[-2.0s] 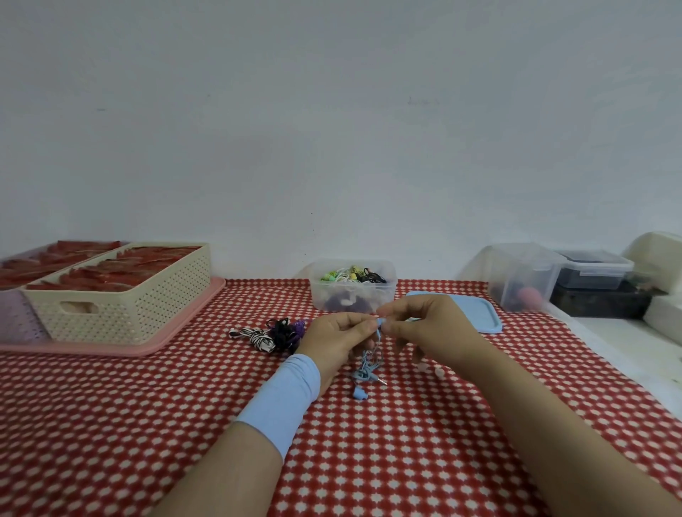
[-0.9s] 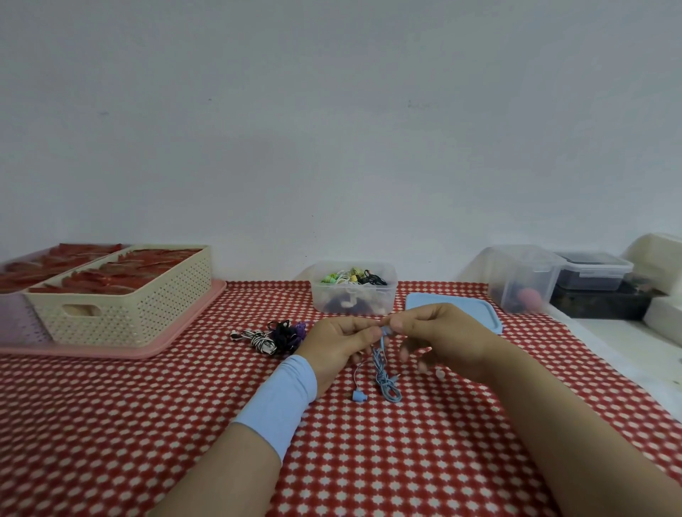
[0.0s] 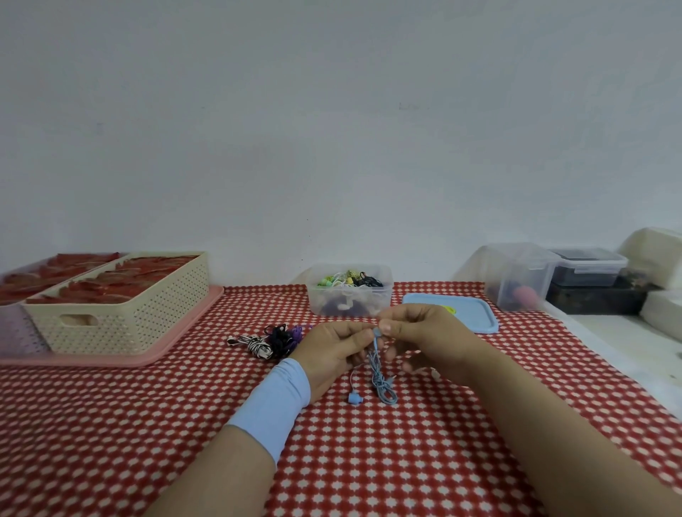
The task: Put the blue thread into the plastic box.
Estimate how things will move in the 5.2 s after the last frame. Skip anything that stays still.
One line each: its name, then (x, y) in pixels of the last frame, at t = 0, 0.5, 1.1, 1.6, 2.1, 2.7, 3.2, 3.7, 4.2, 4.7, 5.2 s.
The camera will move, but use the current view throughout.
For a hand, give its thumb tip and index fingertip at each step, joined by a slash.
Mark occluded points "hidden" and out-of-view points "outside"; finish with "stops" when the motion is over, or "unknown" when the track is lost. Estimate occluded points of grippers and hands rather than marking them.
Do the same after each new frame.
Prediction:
left hand: (372, 334)/(383, 333) (372, 331)/(379, 334) (371, 332)/(379, 332) (374, 341)/(382, 341) (372, 339)/(384, 337) (369, 328)/(379, 330) (372, 330)/(382, 329) (370, 329)/(383, 331) (373, 328)/(383, 329) (387, 329)/(388, 327) (379, 326)/(385, 324)
right hand: (377, 327)/(374, 328) (378, 323)/(375, 327) (380, 324)/(375, 330) (381, 335)/(375, 341) (379, 336)/(375, 342) (380, 332)/(377, 329) (382, 329)/(375, 326) (385, 330)/(375, 331) (386, 329)/(381, 334) (418, 341)/(417, 339) (403, 329)/(400, 329)

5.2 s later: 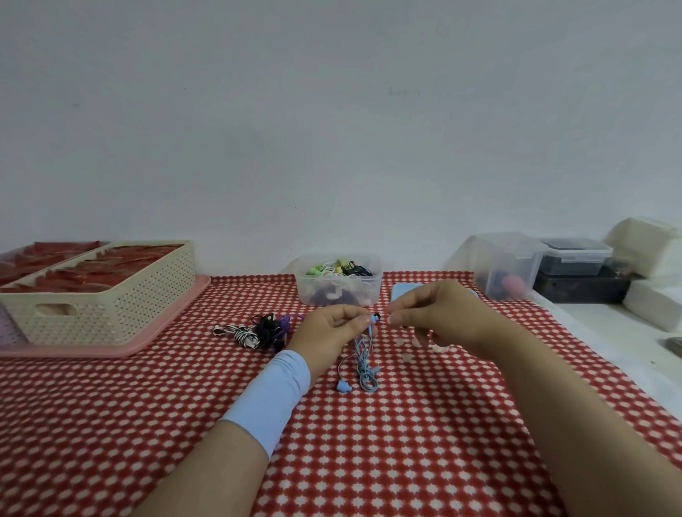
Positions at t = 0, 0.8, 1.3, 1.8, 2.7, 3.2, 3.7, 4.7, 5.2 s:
left hand: (368, 315)/(374, 313) (364, 322)/(377, 321) (368, 323)/(383, 322) (369, 326)/(384, 326) (360, 316)/(370, 316) (363, 319)/(373, 320) (371, 325)/(383, 327) (366, 318)/(373, 323) (365, 320)/(369, 317)
right hand: (392, 318)/(389, 318) (374, 321)/(363, 320) (378, 322)/(364, 320) (378, 326)/(367, 325) (373, 313)/(365, 309) (374, 319)/(366, 316) (378, 328)/(371, 330) (374, 320)/(368, 316) (370, 318)/(367, 314)

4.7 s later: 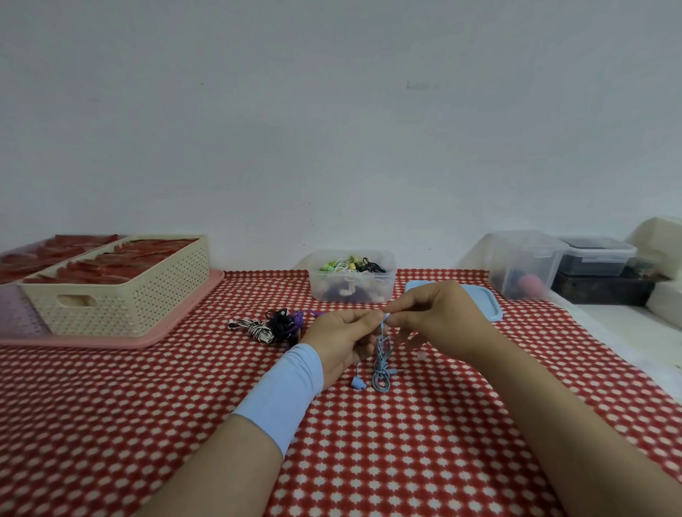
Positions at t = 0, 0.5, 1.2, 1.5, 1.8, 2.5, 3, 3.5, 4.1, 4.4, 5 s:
left hand: (380, 315)/(388, 319) (380, 316)/(384, 314) (382, 312)/(383, 313) (380, 314)/(386, 317) (376, 312)/(386, 316) (379, 312)/(391, 318) (385, 321)/(383, 312) (363, 317)/(364, 313) (347, 313)/(360, 315) (365, 393)/(370, 381) (375, 311)/(384, 314)
right hand: (390, 317)/(384, 313) (385, 315)/(382, 310) (390, 299)/(383, 303) (389, 318)/(384, 313) (387, 310)/(378, 308) (389, 300)/(381, 309) (386, 304)/(380, 305) (426, 303)/(420, 306) (427, 332)/(425, 334) (400, 313)/(399, 326) (388, 306)/(380, 311)

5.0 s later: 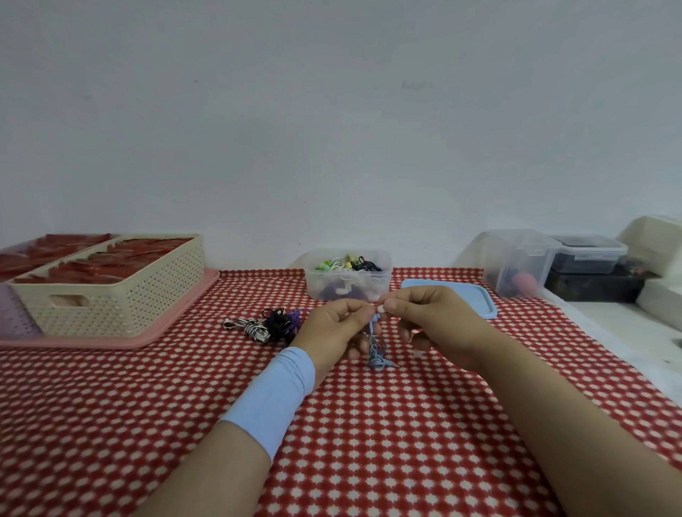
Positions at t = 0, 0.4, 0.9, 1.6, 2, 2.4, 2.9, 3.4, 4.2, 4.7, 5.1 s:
left hand: (372, 309)/(381, 312) (371, 311)/(383, 311) (372, 312)/(383, 319) (372, 314)/(385, 321) (371, 310)/(384, 317) (373, 314)/(384, 321) (376, 321)/(384, 329) (376, 315)/(387, 320) (372, 328)/(373, 318) (375, 326)/(377, 320) (379, 339)/(382, 333)
right hand: (385, 304)/(377, 310) (386, 302)/(374, 308) (384, 309)/(374, 316) (380, 309)/(374, 316) (383, 302)/(372, 307) (383, 316)/(373, 314) (383, 324)/(374, 324) (382, 315)/(376, 315) (382, 319)/(377, 317) (388, 321)/(375, 316) (387, 341)/(379, 339)

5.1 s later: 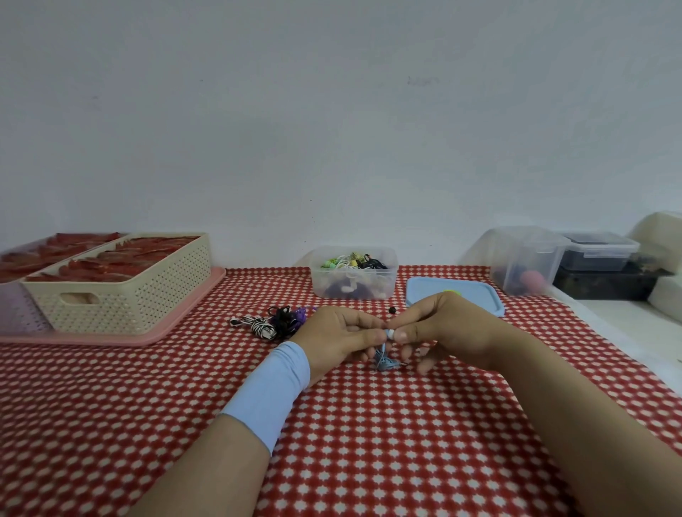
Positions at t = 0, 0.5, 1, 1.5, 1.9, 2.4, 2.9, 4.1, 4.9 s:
left hand: (386, 337)/(389, 331) (387, 343)/(391, 337) (376, 320)/(383, 314) (377, 316)/(382, 322) (379, 315)/(385, 324) (380, 331)/(386, 330) (381, 337)/(388, 337) (380, 316)/(382, 318) (379, 327)/(387, 330)
right hand: (394, 338)/(386, 336) (394, 344)/(387, 344) (385, 313)/(377, 312) (385, 315)/(381, 313) (388, 320)/(380, 314) (385, 331)/(378, 330) (386, 337)/(382, 339) (390, 304)/(380, 304) (383, 329)/(373, 327)

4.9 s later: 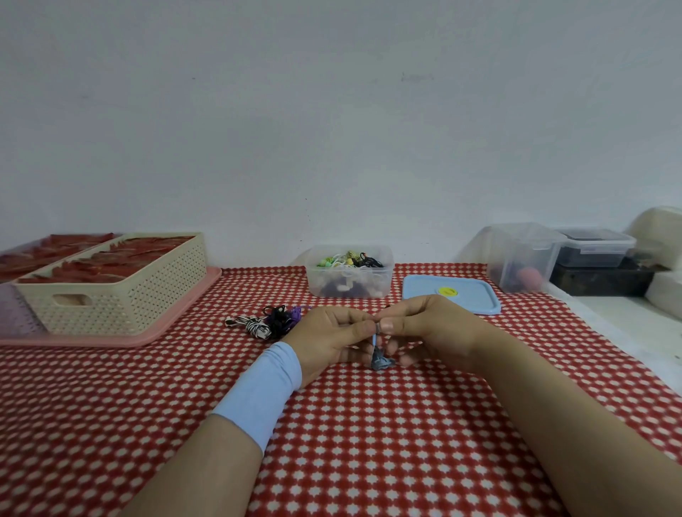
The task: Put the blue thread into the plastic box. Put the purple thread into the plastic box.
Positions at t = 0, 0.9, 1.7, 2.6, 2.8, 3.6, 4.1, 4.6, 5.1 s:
light blue bundled earphone cord (blue thread): (379, 356) (365, 343) (350, 229) (337, 252) stops
purple bundled earphone cord (purple thread): (295, 314) (295, 314) (295, 314) (295, 314) (292, 324) (367, 291) (380, 300) (373, 311) (353, 355)
black bundled earphone cord: (278, 322) (278, 322) (278, 322) (278, 322) (279, 329) (319, 326) (310, 336) (326, 361) (326, 361)
left hand: (374, 326)/(382, 329) (348, 309)/(354, 287) (328, 228)/(328, 225) (292, 294)/(289, 296) (284, 318)/(284, 303) (362, 286)/(364, 301) (348, 313)/(353, 304) (379, 310)/(381, 291) (366, 329)/(366, 336)
right hand: (377, 328)/(367, 327) (359, 358)/(362, 345) (356, 222)/(345, 215) (306, 292)/(284, 287) (301, 324)/(285, 298) (380, 293)/(376, 295) (391, 294)/(388, 302) (380, 304)/(378, 307) (409, 334)/(402, 328)

